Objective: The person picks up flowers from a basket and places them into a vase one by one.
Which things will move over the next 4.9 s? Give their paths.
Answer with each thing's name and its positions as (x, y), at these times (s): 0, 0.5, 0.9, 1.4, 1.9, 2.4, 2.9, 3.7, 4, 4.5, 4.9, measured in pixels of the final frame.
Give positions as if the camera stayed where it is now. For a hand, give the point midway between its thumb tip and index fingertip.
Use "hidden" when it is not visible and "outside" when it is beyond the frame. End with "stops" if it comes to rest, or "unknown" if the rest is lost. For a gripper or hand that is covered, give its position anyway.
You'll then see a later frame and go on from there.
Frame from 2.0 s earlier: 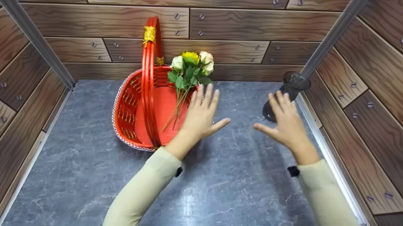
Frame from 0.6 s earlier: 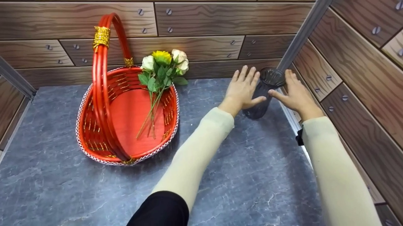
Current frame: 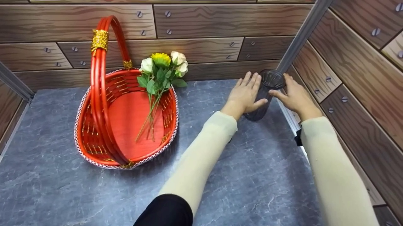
dark glass vase: (264, 94) (259, 96) (254, 99) (246, 102) (240, 103) (232, 104) (225, 106) (216, 108) stops
left hand: (267, 92) (263, 94) (257, 96) (248, 99) (241, 100) (235, 101) (227, 102) (218, 103) (218, 101) (187, 82) (116, 69)

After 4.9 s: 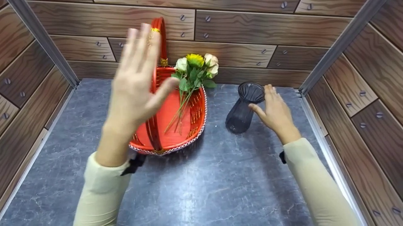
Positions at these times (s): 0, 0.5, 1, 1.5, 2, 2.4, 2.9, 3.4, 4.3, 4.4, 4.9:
left hand: (175, 61) (127, 73) (141, 101) (143, 109) stops

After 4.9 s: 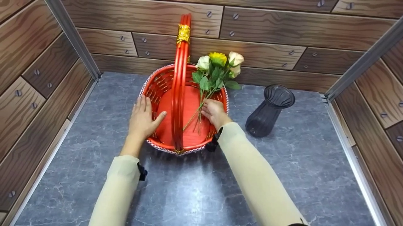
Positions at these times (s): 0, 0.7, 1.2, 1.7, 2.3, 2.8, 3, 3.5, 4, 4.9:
large peach rose: (213, 88) (213, 89) (214, 88) (212, 84) (212, 83) (217, 80) (221, 78) (239, 72) (258, 65) (309, 65)
right hand: (211, 103) (208, 103) (209, 101) (207, 97) (208, 97) (213, 98) (217, 96) (230, 92) (247, 86) (290, 81)

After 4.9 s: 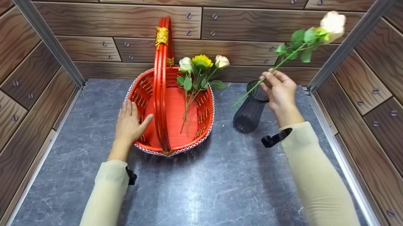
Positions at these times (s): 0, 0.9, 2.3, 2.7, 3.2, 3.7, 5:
large peach rose: (286, 60) (316, 58) (303, 60) (297, 56) (283, 55) (261, 57) (250, 78)
right hand: (270, 76) (294, 71) (282, 79) (279, 81) (274, 83) (264, 87) (265, 93)

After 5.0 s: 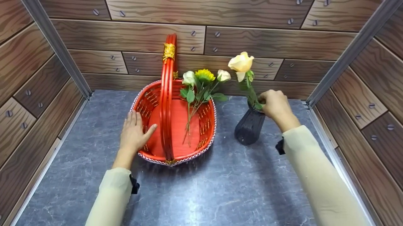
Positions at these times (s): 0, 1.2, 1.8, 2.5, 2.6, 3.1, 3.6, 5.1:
white rose: (190, 101) (190, 101) (190, 101) (190, 101) (190, 101) (190, 101) (189, 102) (180, 109)
right hand: (265, 106) (223, 109) (204, 113) (200, 118) (199, 118) (198, 120) (196, 122) (188, 127)

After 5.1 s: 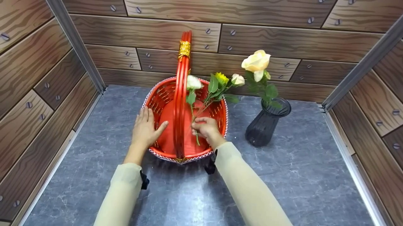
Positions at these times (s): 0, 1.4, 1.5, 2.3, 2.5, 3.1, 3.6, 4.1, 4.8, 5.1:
white rose: (192, 107) (168, 128) (170, 126) (201, 103) (205, 101) (230, 74) (254, 60) (279, 57) (302, 65) (310, 70)
right hand: (199, 126) (184, 140) (186, 138) (209, 122) (213, 120) (232, 100) (252, 91) (273, 88) (291, 89) (295, 90)

